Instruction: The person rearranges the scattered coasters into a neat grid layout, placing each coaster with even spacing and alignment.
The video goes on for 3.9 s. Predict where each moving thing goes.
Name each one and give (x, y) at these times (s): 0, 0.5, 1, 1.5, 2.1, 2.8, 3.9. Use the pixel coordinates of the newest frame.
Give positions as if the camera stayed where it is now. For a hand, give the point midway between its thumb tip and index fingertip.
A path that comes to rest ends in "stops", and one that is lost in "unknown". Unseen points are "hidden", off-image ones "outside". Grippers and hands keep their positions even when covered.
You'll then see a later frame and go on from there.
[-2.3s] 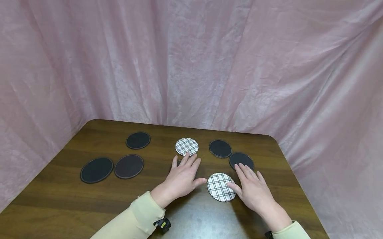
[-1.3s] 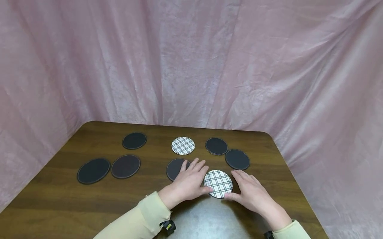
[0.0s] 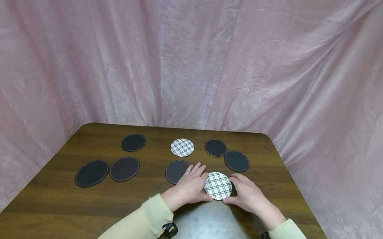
white plaid coaster: (218, 186) (217, 183) (216, 181) (214, 178) (211, 177) stops
left hand: (208, 187) (207, 183) (206, 181) (205, 178) (201, 177) (201, 178) (201, 156)
right hand: (223, 190) (222, 187) (222, 184) (221, 180) (217, 179) (216, 181) (222, 158)

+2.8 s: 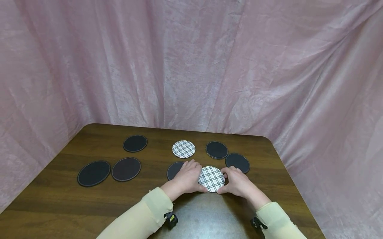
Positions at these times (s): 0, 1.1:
left hand: (202, 179) (202, 157)
right hand: (217, 182) (223, 160)

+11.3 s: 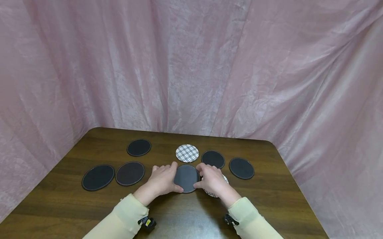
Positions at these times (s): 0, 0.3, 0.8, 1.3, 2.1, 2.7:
left hand: (178, 181) (179, 182) (179, 183) (179, 183) (180, 181) (176, 167)
right hand: (193, 178) (194, 179) (194, 179) (194, 180) (195, 180) (203, 162)

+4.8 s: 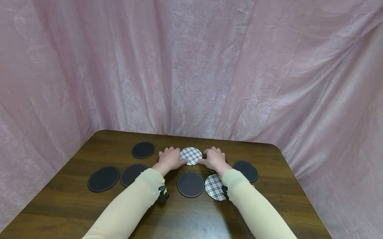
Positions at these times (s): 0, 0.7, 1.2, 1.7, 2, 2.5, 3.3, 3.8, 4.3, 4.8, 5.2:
left hand: (181, 156) (182, 157) (182, 158) (181, 158) (180, 159) (182, 162) stops

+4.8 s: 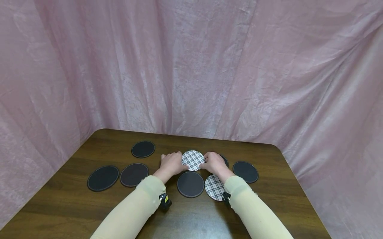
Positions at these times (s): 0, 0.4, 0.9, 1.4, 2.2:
left hand: (183, 163) (184, 164) (184, 164) (184, 160) (196, 156)
right hand: (200, 162) (200, 162) (200, 161) (203, 160) (226, 160)

